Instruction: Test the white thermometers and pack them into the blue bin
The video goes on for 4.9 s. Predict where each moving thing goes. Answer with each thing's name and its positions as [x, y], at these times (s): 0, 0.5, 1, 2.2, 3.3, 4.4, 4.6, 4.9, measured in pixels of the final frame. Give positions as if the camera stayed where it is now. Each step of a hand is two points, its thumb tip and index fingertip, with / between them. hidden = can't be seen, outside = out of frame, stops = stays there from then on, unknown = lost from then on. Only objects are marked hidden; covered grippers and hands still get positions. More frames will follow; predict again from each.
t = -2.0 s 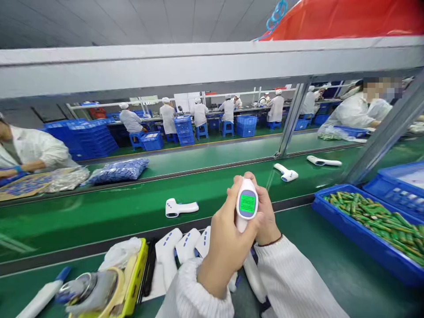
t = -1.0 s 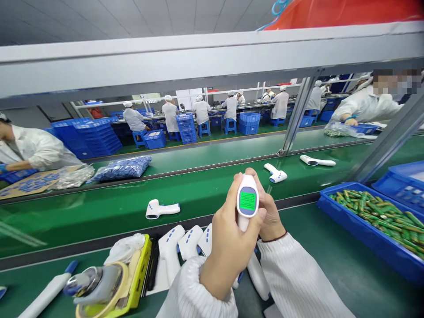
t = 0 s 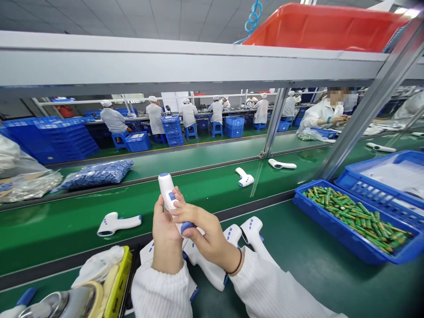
white infrared thermometer: [174, 201] [170, 204] [183, 201] [197, 197] [50, 234] stops
white infrared thermometer: [244, 178] [244, 178] [220, 176] [217, 194] [218, 197] [214, 194] [205, 188] [165, 204]
left hand: [167, 196]/[175, 189] [155, 196]/[159, 189] [158, 191]/[157, 185] [198, 192]/[190, 188] [231, 201]/[218, 177] [224, 196]/[209, 175] [205, 190]/[195, 175] [166, 193]/[173, 189]
right hand: [185, 231]/[170, 225] [189, 197]/[188, 197] [225, 169]/[223, 170] [225, 175]/[223, 171] [225, 181]/[222, 175] [222, 188]/[220, 174] [209, 190]/[212, 169] [178, 225]/[167, 221]

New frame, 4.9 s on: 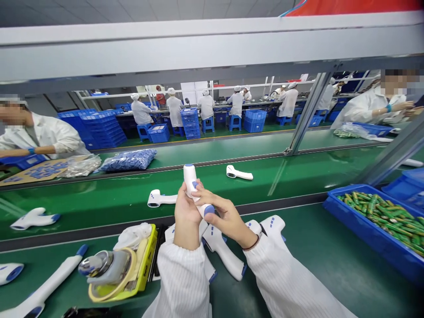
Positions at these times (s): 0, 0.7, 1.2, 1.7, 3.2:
white infrared thermometer: [196, 192] [176, 186] [179, 186] [208, 191] [201, 196]
white infrared thermometer: [238, 174] [238, 174] [216, 171] [260, 180] [251, 191]
left hand: [190, 183]/[198, 179] [165, 182]/[162, 177] [170, 178]/[168, 174] [196, 178]/[193, 174] [266, 199]/[252, 168]
right hand: [206, 213]/[196, 208] [200, 179]/[199, 178] [214, 175]/[216, 171] [276, 167]/[251, 168] [261, 175]/[254, 167]

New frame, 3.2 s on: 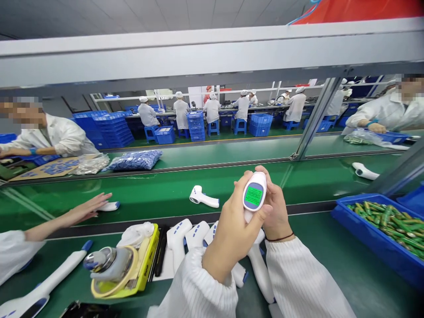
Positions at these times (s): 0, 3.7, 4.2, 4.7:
white infrared thermometer: [254, 195] [212, 196] [231, 202] [213, 201]
left hand: [269, 204]/[256, 172] [192, 184]/[200, 176] [223, 184]/[218, 173] unknown
right hand: [264, 179]/[258, 171] [390, 223]/[402, 227] [386, 235]/[394, 233] [377, 212]/[392, 214]

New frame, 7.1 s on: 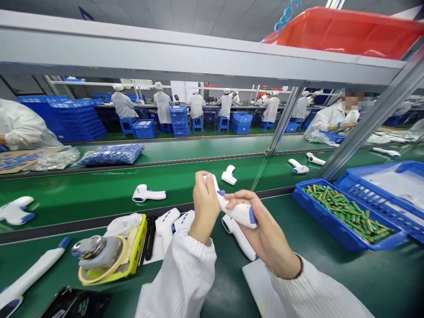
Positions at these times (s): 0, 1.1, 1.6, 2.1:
white infrared thermometer: [229, 176] [218, 173] [234, 178] [240, 184]
white infrared thermometer: [232, 205] hidden [229, 241] [229, 241]
left hand: [208, 175]/[212, 179] [214, 190]/[205, 177] [241, 184]/[236, 162] [250, 189]/[242, 163]
right hand: [251, 200]/[236, 198] [222, 166]/[222, 164] [244, 163]/[238, 161] [246, 167]/[240, 161]

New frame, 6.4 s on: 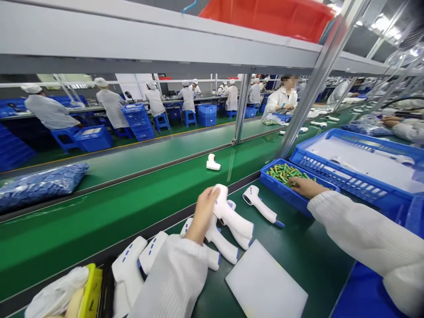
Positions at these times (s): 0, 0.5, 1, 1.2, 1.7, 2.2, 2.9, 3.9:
white infrared thermometer: [230, 215] [257, 216] [255, 214] stops
white infrared thermometer: [260, 205] [260, 205] [251, 186] [226, 190] [228, 199] [233, 203] [248, 197] [275, 210]
white infrared thermometer: [213, 163] [213, 163] [213, 163] [213, 163] [213, 163] [213, 163] [213, 163] [164, 177]
pair of green batteries: hidden hidden [296, 164] [298, 186] [280, 209] [280, 220] hidden hidden
left hand: [219, 188]/[220, 189] [256, 196]/[250, 190] [246, 181]/[234, 167] [218, 184]/[205, 171] [217, 196]/[205, 182] [223, 197]/[213, 183] [229, 199]/[208, 184] [169, 179]/[164, 177]
right hand: [288, 186]/[290, 188] [286, 187]/[287, 187] [306, 165]/[296, 168] [320, 186]/[311, 191] [297, 220]/[290, 229] [308, 220]/[290, 234] [281, 188]/[274, 200] [276, 195]/[272, 194]

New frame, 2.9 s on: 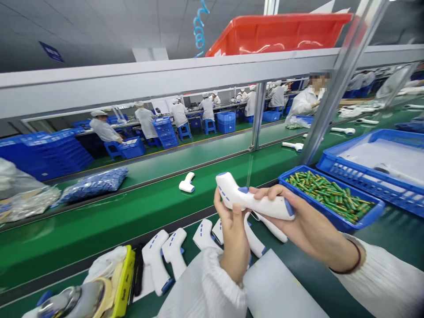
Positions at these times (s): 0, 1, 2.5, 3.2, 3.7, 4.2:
white infrared thermometer: [252, 200] [290, 220] [279, 221] stops
white infrared thermometer: [187, 184] [182, 182] [208, 202] [207, 202] [202, 199] [158, 205]
left hand: [234, 201]/[218, 188] [187, 183]/[183, 182] [221, 208]/[204, 175] [218, 205]/[204, 175] [211, 201]/[196, 176] [151, 195]/[160, 187]
right hand: [281, 192]/[273, 203] [291, 204]/[287, 203] [213, 179]/[209, 174] [213, 186]/[207, 175] [208, 188]/[202, 172] [164, 240]/[153, 234]

